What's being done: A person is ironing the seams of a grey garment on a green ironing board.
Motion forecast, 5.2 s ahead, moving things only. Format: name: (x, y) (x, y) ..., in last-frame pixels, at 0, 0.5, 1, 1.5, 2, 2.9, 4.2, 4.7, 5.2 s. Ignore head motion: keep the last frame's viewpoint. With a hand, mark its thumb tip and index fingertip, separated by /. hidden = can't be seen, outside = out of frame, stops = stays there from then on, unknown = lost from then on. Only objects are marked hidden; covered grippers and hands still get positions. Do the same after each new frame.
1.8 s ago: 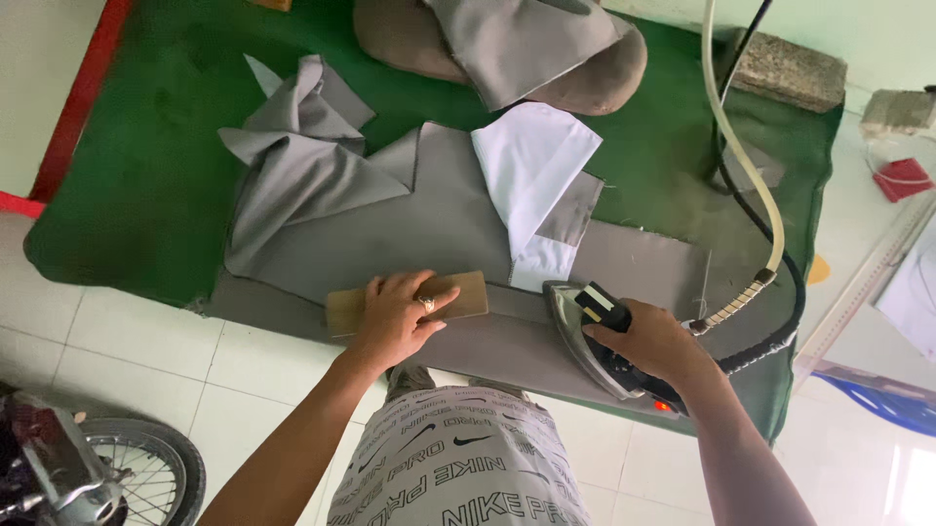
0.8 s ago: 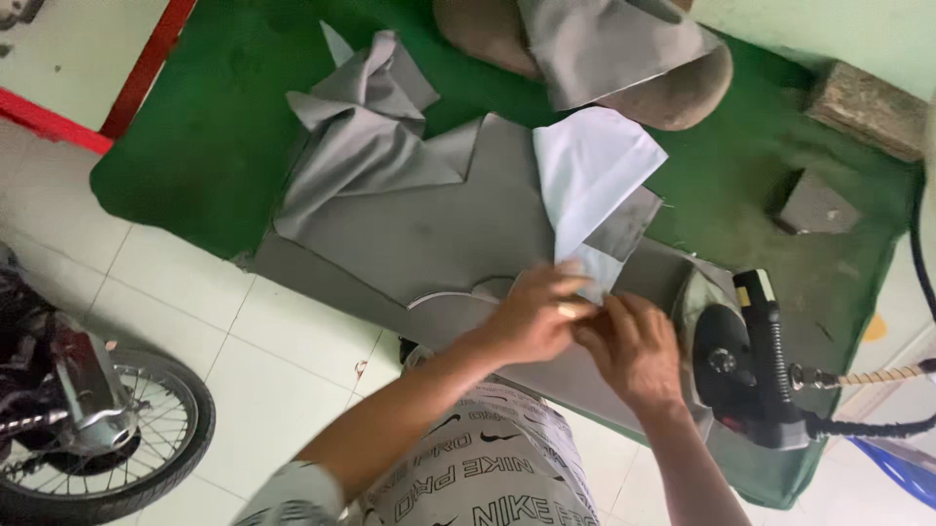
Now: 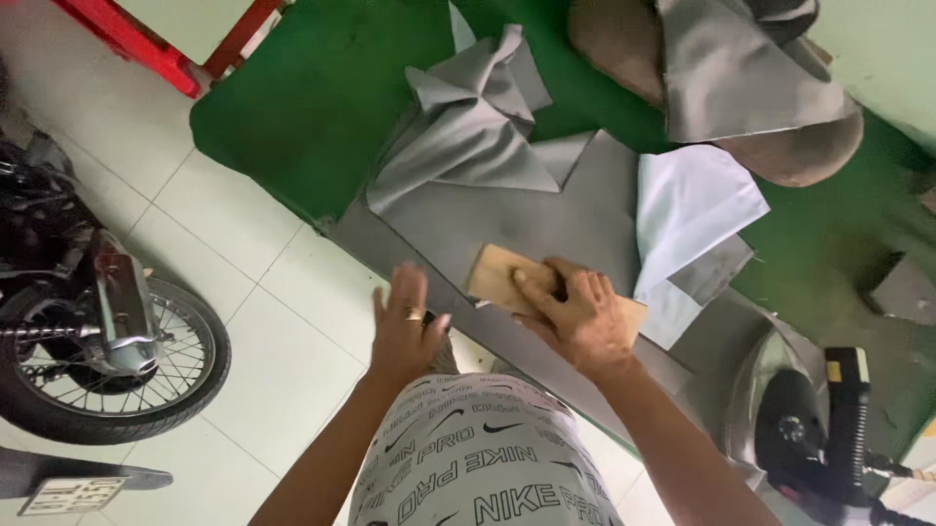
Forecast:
wooden clapper block: (556, 295) (531, 307) (793, 259) (821, 251) stops
grey garment with white pocket lining: (548, 226) (548, 226) (553, 214) (558, 209) (574, 217) (553, 244) (599, 271) (807, 99) (560, 193)
left hand: (451, 318)/(426, 273) (462, 299)/(458, 263) (499, 302)/(508, 297) (535, 251)/(537, 248) (487, 215)/(488, 206) (615, 229)/(631, 207) (548, 255)/(538, 250) unknown
right hand: (519, 315)/(520, 282) (503, 327)/(492, 288) (764, 241)/(841, 231) (633, 356)/(660, 333) (739, 315)/(734, 309) (630, 372)/(631, 375) (836, 402)/(812, 417) outside (624, 336)/(620, 340)

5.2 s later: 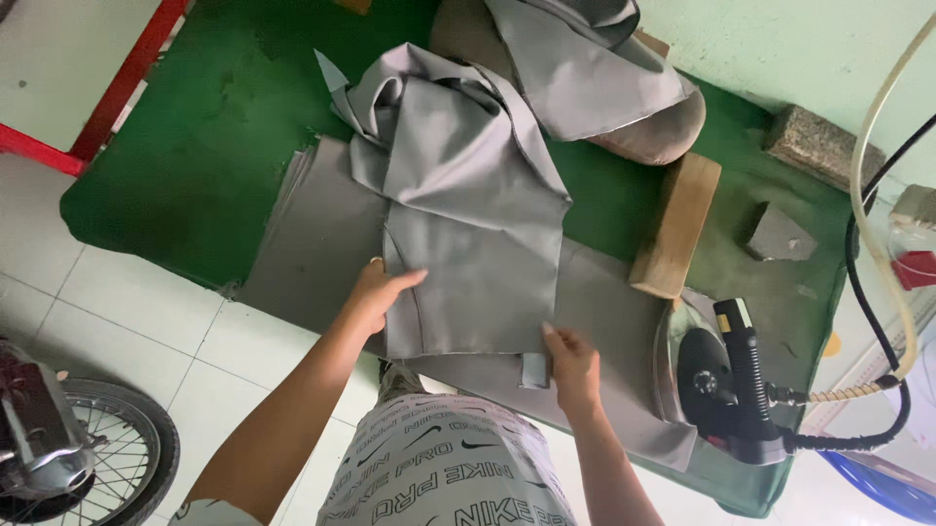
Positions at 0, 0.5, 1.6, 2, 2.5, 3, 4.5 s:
grey garment with white pocket lining: (461, 212) (451, 222) (465, 218) (467, 221) (531, 173) (494, 207) (491, 213)
left hand: (426, 271)/(395, 268) (398, 294)/(372, 301) (412, 200)/(401, 196) (424, 261)/(393, 263) (504, 141)/(500, 119) (444, 226)/(427, 222) (489, 321)/(491, 273)
right hand: (547, 334)/(547, 337) (553, 276)/(558, 273) (601, 210)/(623, 195) (538, 329)/(534, 333) (674, 240)/(667, 236) (556, 321)/(554, 326) (500, 334)/(547, 299)

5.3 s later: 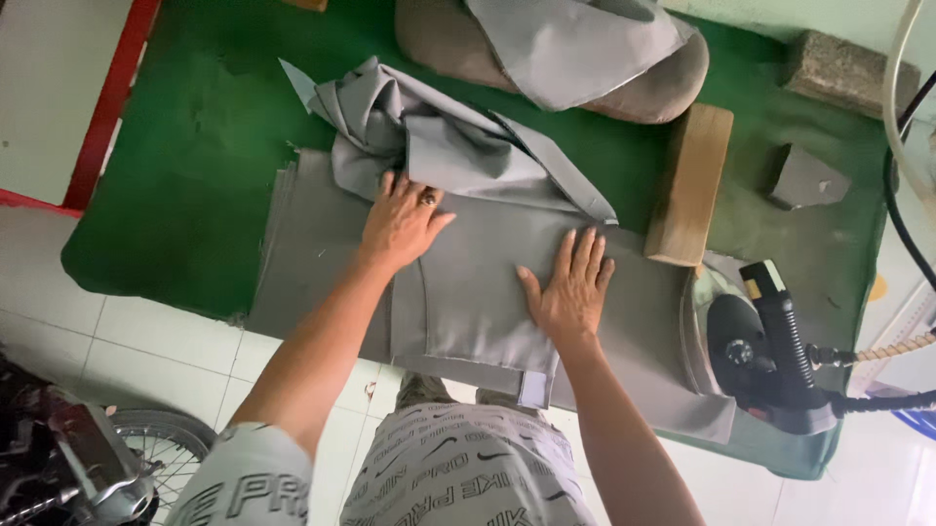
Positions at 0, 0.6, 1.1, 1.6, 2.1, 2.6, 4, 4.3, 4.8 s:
black steam iron: (752, 348) (752, 348) (752, 348) (752, 348) (752, 348) (730, 371) (561, 363) (532, 337) (465, 318)
left hand: (457, 222)/(445, 196) (464, 333)/(452, 282) (502, 346)/(500, 306) (552, 361)/(570, 323) (561, 365)/(577, 322) (531, 340)/(534, 303) (459, 329)/(443, 282) (442, 328)/(412, 280) (445, 390)/(433, 349)
right hand: (519, 269)/(572, 235) (498, 336)/(550, 291) (530, 420)/(549, 381) (524, 434)/(539, 391) (620, 364)/(637, 343) (725, 311)/(733, 366) (542, 311)/(575, 335) (496, 321)/(533, 315) (424, 342)/(457, 314)

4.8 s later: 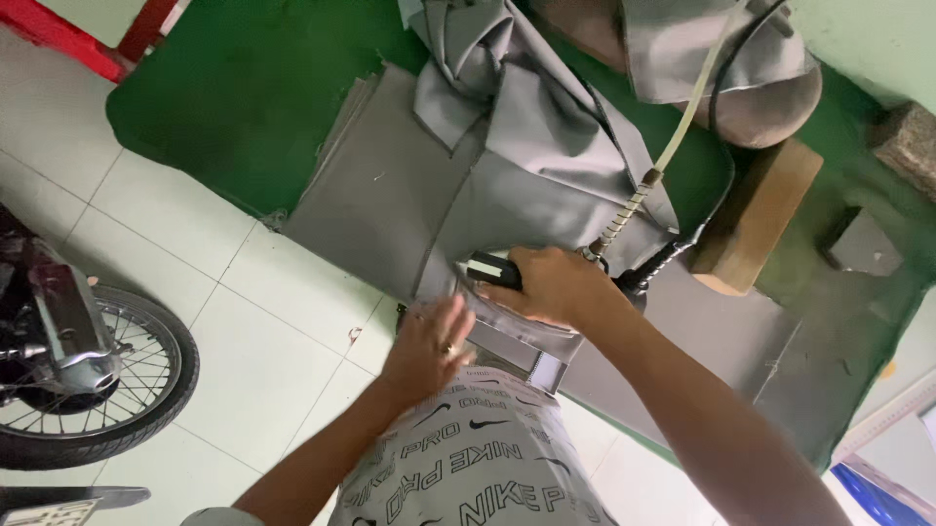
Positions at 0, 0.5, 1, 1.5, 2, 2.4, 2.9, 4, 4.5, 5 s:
black steam iron: (529, 285) (473, 282) (527, 317) (572, 350) (544, 333) (558, 346) (603, 381) (517, 294) (488, 391) (491, 312)
left hand: (472, 351)/(472, 308) (560, 417)/(573, 379) (588, 448)/(606, 409) (457, 326)/(447, 278) (447, 330)/(434, 280) (445, 321)/(426, 276) (481, 310)/(476, 254) (448, 303)/(448, 249) (439, 298)/(444, 245) (436, 286)/(443, 246)
right hand: (483, 296)/(517, 279) (412, 296)/(445, 277) (484, 344)/(500, 315) (532, 370)/(561, 355) (504, 352)/(530, 331) (526, 361)/(553, 341) (573, 365)/(606, 364) (517, 227)/(543, 263) (479, 335)/(504, 365) (481, 246)/(507, 285)

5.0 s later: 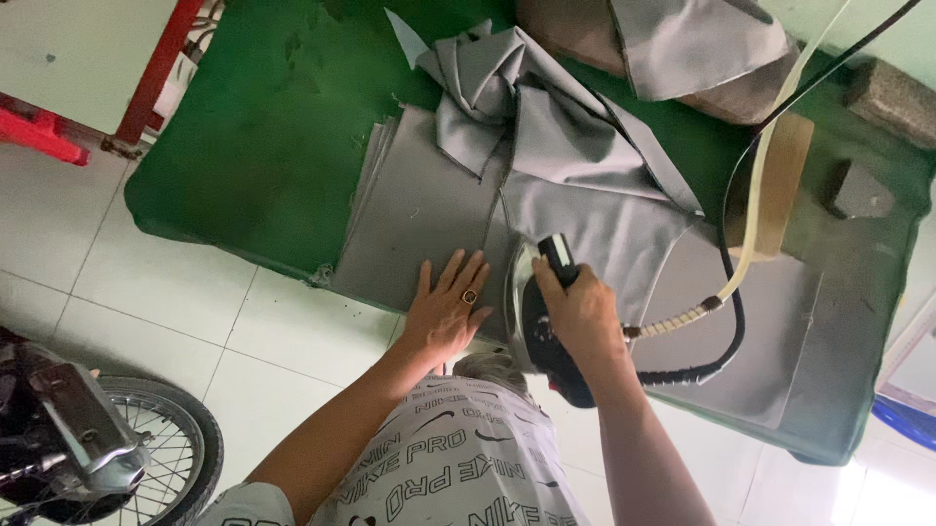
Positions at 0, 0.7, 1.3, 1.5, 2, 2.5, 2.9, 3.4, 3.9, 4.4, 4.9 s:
black steam iron: (553, 321) (529, 330) (485, 293) (473, 318) (573, 330) (615, 255) (657, 278) (663, 298) (668, 265) (667, 270) (672, 310)
left hand: (493, 307)/(488, 267) (406, 307)/(385, 266) (380, 289)/(373, 256) (393, 277)/(388, 244) (528, 305)/(516, 251) (532, 304)/(511, 250) (531, 303)/(514, 250) (537, 309)/(525, 266) (610, 417)/(627, 382) (604, 412)/(631, 387) (606, 421)/(631, 395)
right hand: (538, 261)/(564, 293) (507, 267)/(535, 293) (472, 220)/(489, 253) (439, 267)/(467, 282) (557, 277)/(580, 297) (606, 201)/(632, 218) (659, 223)/(682, 251) (662, 236)/(683, 265) (659, 207)/(673, 233) (657, 208)/(670, 233) (650, 256)/(671, 277)

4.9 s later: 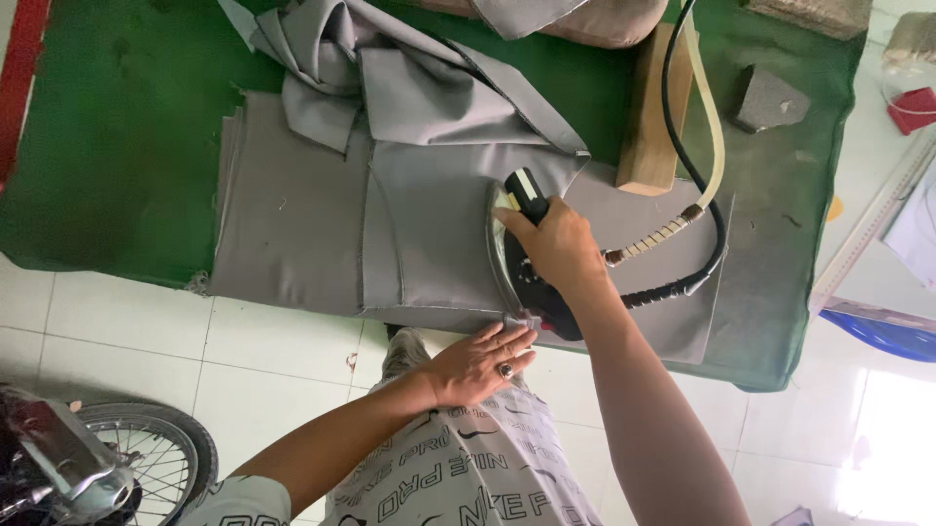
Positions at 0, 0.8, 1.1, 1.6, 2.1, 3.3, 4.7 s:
black steam iron: (538, 263) (530, 285) (517, 282) (538, 311) (521, 289) (451, 236) (403, 246)
left hand: (509, 384)/(532, 354) (443, 290)/(424, 232) (439, 288)/(412, 230) (427, 290)/(405, 233) (427, 302)/(406, 234) (394, 304)/(378, 233) (338, 334)/(356, 315)
right hand: (500, 211)/(539, 229) (503, 255)/(537, 259) (487, 295)/(507, 275) (495, 342)/(508, 320) (472, 283)/(511, 289) (416, 181)/(456, 211) (361, 195)/(409, 230)

